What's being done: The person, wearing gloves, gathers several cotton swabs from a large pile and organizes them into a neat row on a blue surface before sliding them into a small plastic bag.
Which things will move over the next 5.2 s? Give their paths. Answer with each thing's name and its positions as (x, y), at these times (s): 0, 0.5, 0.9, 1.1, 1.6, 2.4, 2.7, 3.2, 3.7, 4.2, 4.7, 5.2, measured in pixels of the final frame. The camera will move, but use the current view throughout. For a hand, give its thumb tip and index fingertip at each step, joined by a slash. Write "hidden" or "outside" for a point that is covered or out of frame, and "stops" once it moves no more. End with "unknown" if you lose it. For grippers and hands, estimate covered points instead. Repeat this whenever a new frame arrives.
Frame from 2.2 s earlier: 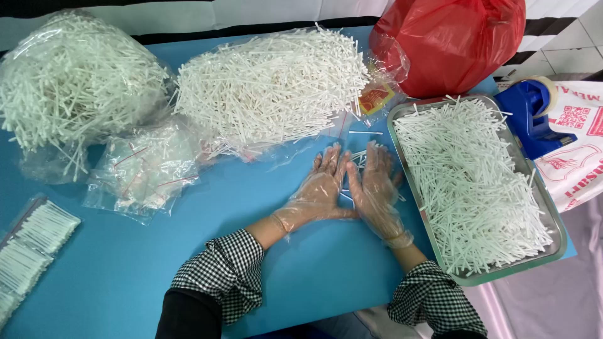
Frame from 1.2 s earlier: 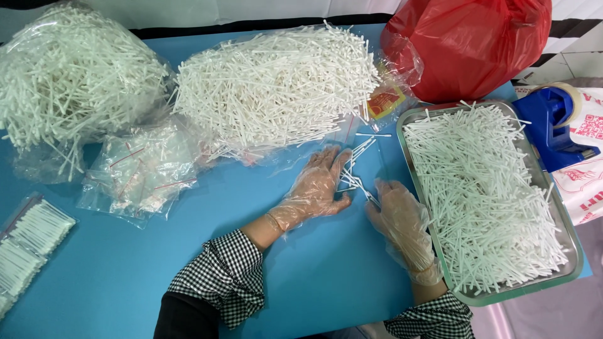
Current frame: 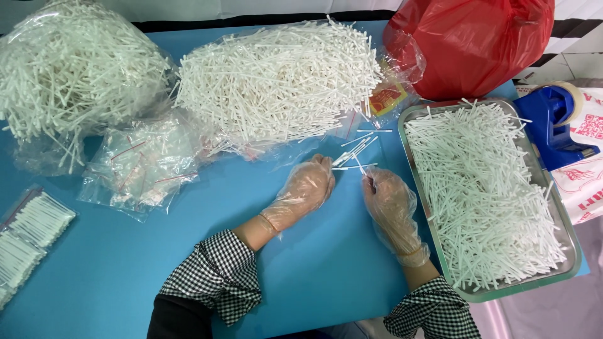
small bunch of white cotton swabs: (337, 166) (347, 188) (342, 196) (340, 197) (319, 199) (301, 196) (299, 198) (299, 191) (302, 203) (302, 201) (299, 190) (299, 200)
left hand: (334, 181)/(328, 169) (353, 194)/(355, 196) (343, 197)/(339, 205) (339, 207)/(327, 216) (317, 209)/(308, 221) (305, 205)/(297, 219) (310, 204)/(291, 219) (309, 198)/(304, 214) (310, 209)/(315, 223) (313, 214)/(309, 226) (301, 195)/(309, 213) (302, 207)/(307, 222)
right hand: (363, 179)/(367, 173) (339, 200)/(349, 172) (330, 200)/(326, 188) (334, 199)/(332, 181) (311, 200)/(305, 176) (304, 194)/(299, 179) (308, 194)/(300, 176) (317, 177)/(325, 174) (324, 185)/(323, 167) (308, 199)/(308, 188) (316, 201)/(318, 196) (306, 208)/(304, 188)

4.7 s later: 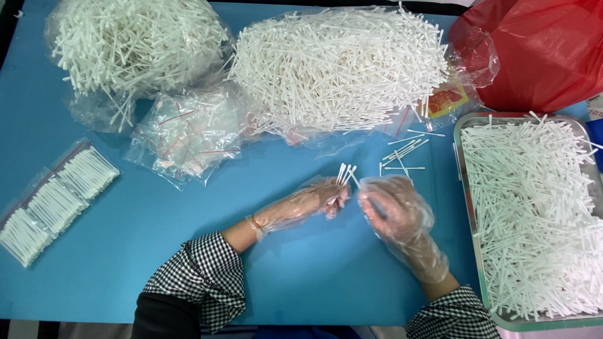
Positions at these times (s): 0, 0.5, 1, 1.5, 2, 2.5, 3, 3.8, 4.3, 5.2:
small bunch of white cotton swabs: (342, 183) (345, 193) (347, 201) (343, 185) (340, 203) (341, 210) (296, 200) (273, 186) (280, 187) (287, 186)
left hand: (344, 188)/(347, 208) (346, 201)/(348, 216) (351, 203)/(358, 209) (342, 185)/(352, 198) (360, 206)/(360, 207) (343, 225)/(353, 231) (305, 211)/(301, 216) (264, 193)/(262, 176) (281, 208)/(282, 187) (387, 184)/(401, 147)
right hand: (359, 197)/(363, 192) (350, 202)/(354, 181) (352, 201)/(351, 191) (341, 206)/(343, 196) (344, 207)/(342, 191) (349, 209)/(339, 180) (300, 189)/(292, 179) (296, 186)/(283, 166) (305, 205)/(295, 192) (409, 186)/(416, 168)

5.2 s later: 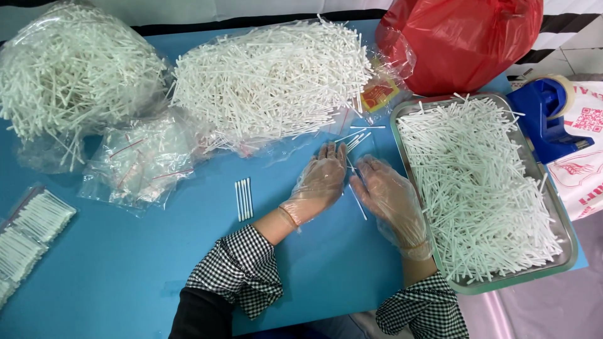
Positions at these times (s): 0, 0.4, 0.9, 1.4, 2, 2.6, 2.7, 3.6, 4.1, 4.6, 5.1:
small bunch of white cotton swabs: (352, 177) (349, 181) (346, 188) (342, 187) (306, 182) (318, 197) (315, 196) (314, 197) (306, 203) (304, 199) (309, 201)
left hand: (336, 181)/(342, 145) (343, 184)/(348, 170) (332, 180)/(334, 183) (334, 189)/(331, 192) (303, 189)/(312, 187) (312, 206)/(315, 208) (310, 202)/(309, 207) (308, 210)/(315, 211) (314, 204)/(319, 212) (309, 198)/(317, 205) (317, 204)/(322, 212)
right hand: (351, 179)/(356, 162) (349, 192)/(355, 174) (350, 201)/(361, 198) (346, 192)/(352, 195) (336, 168)/(320, 163) (300, 202)/(296, 177) (303, 206)/(303, 181) (304, 198)/(300, 181) (305, 197)/(296, 170) (334, 175)/(333, 150) (310, 200)/(310, 185)

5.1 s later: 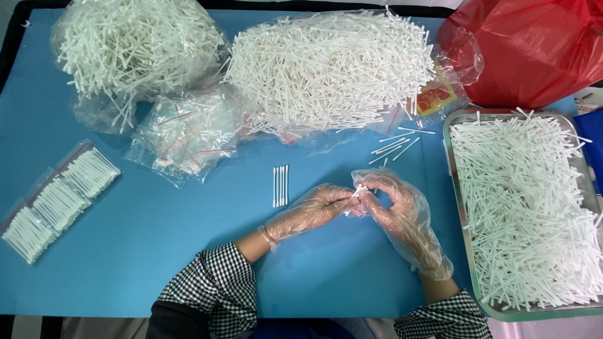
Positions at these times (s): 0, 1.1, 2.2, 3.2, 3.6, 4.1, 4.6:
small bunch of white cotton swabs: (281, 186) (281, 186) (281, 186) (281, 186) (281, 186) (282, 187) (283, 173)
small bunch of white cotton swabs: (356, 198) (341, 184) (352, 212) (295, 185) (284, 186) (282, 188) hidden
small bunch of white cotton swabs: (393, 148) (393, 148) (393, 148) (393, 148) (393, 148) (393, 148) (382, 159)
left hand: (366, 202)/(369, 211) (356, 179)/(360, 190) (349, 220)/(349, 230) (275, 189)/(270, 171) (268, 196)/(263, 173) (272, 199)/(270, 175) (318, 204)/(319, 180)
right hand: (356, 197)/(358, 181) (343, 207)/(341, 195) (350, 207)/(342, 191) (292, 172)/(292, 163) (315, 182)/(302, 158) (296, 195)/(284, 169) (395, 169)/(374, 151)

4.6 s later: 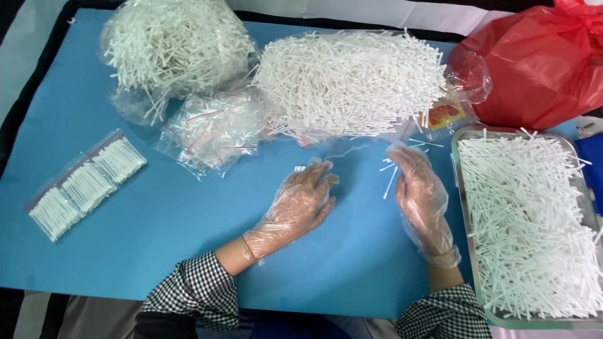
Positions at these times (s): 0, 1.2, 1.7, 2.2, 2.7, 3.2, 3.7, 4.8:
small bunch of white cotton swabs: (392, 167) (378, 173) (372, 168) (360, 169) (367, 180) (371, 191) (377, 202) (364, 192)
left hand: (333, 201)/(335, 178) (378, 188)/(379, 192) (379, 170)/(388, 170) (372, 157)/(379, 163) (385, 181)/(387, 176) (373, 195)/(374, 201) (387, 203)/(381, 212) (375, 185)/(388, 193)
right hand: (407, 172)/(389, 154) (386, 179)/(390, 175) (375, 187)/(373, 181) (367, 183)/(376, 183) (392, 171)/(398, 162) (373, 188)/(368, 177) (381, 196)/(376, 174) (388, 183)/(387, 176)

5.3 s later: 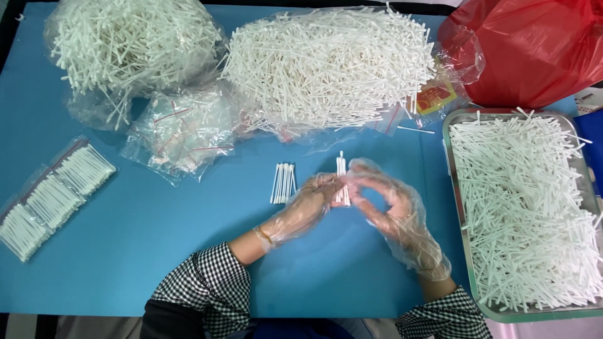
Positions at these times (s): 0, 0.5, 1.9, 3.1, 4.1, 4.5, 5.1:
small bunch of white cotton swabs: (342, 182) (342, 192) (278, 180) (279, 185) hidden hidden hidden
left hand: (345, 180)/(350, 189) (348, 198)/(352, 200) (266, 191)/(265, 174) (265, 202)/(260, 167) (466, 243)/(468, 208) (500, 224)/(513, 169) (500, 182)/(496, 181)
right hand: (350, 197)/(347, 175) (350, 197)/(341, 187) (268, 176)/(267, 161) (288, 180)/(279, 159) (469, 234)/(489, 196) (501, 219)/(554, 179) (501, 191)/(523, 181)

